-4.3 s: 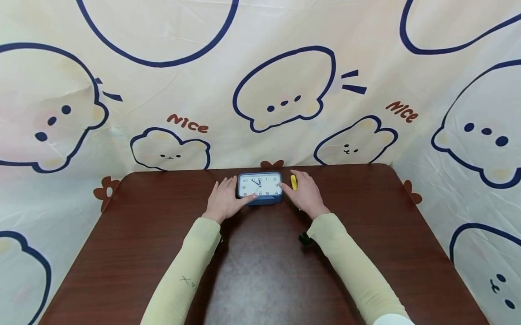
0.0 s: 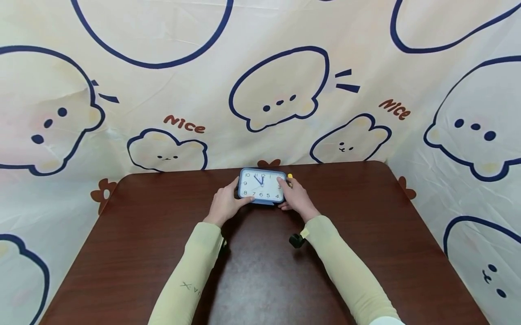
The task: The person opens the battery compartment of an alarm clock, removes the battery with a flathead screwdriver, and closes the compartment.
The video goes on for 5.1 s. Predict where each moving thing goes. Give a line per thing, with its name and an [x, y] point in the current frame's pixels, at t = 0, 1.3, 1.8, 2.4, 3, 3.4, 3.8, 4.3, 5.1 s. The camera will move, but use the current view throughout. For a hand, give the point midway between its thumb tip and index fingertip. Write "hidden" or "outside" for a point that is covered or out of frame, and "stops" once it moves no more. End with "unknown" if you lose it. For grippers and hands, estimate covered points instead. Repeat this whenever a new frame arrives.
blue alarm clock: [262, 186] [260, 182] [260, 178] [261, 180] [259, 181] [259, 183] [257, 185] [258, 195] [256, 202]
small black battery cover: hidden hidden hidden hidden [259, 170] [259, 173] [257, 177] [257, 186] [256, 193]
left hand: [241, 187] [238, 174] [237, 171] [231, 169] [234, 170] [238, 178] [238, 183] [239, 193] [239, 200]
right hand: [278, 178] [277, 175] [278, 170] [276, 173] [276, 172] [274, 175] [274, 179] [273, 187] [272, 195]

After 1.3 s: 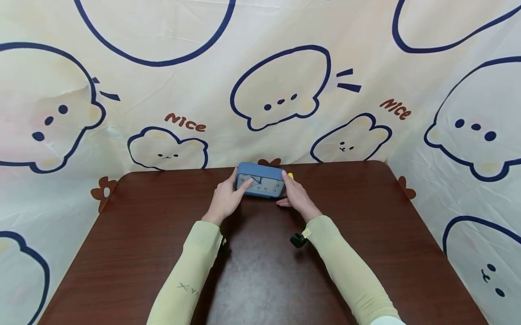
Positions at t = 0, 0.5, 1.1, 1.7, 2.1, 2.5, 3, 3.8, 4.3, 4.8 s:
blue alarm clock: [260, 181] [261, 177] [261, 179] [260, 180] [259, 181] [258, 184] [258, 194] [257, 201] stops
small black battery cover: hidden hidden hidden [260, 169] [259, 172] [258, 176] [257, 185] [257, 192] stops
left hand: [238, 173] [238, 169] [232, 168] [235, 169] [239, 177] [239, 182] [239, 192] [240, 199] [239, 200] [247, 198]
right hand: [278, 174] [278, 170] [276, 172] [277, 171] [275, 174] [275, 178] [274, 186] [272, 194] stops

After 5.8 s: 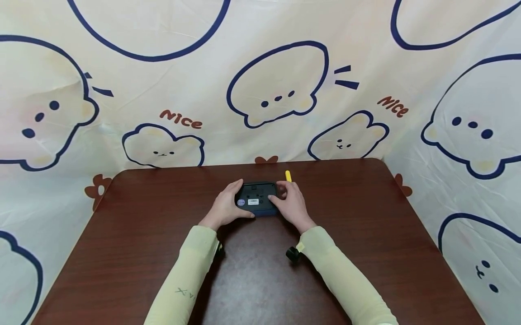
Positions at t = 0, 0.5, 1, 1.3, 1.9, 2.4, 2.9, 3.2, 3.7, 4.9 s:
right hand: [267, 189] [254, 184] [249, 188] [248, 190] [248, 190] [247, 191] [247, 190] [247, 191] [248, 190] [250, 187]

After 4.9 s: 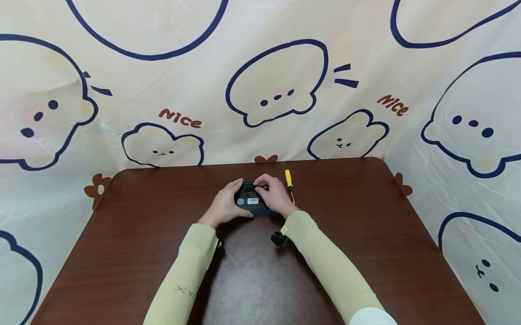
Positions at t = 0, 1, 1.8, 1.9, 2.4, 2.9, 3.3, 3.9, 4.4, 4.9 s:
small black battery cover: [252, 188] [255, 184] [265, 181] [267, 182] [279, 177] [293, 174] [298, 177] [307, 179] [311, 180] [314, 182]
right hand: [249, 186] [257, 180] [266, 179] [267, 179] [279, 174] [291, 173] [296, 175] [305, 176] [309, 178] [313, 180]

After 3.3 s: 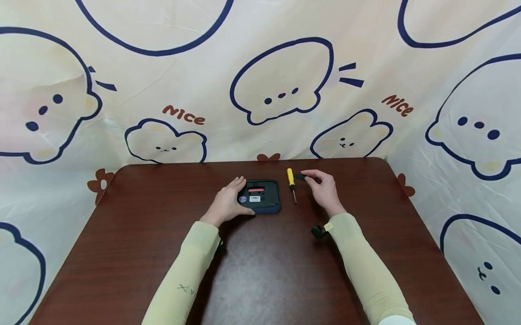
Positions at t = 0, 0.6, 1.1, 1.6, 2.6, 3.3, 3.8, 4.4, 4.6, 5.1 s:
small black battery cover: [300, 176] [309, 177] [313, 179] [316, 181] [316, 187] [316, 189] stops
right hand: [299, 174] [308, 175] [312, 178] [315, 179] [314, 185] [314, 188] [313, 187] [316, 180] [317, 180] [315, 175]

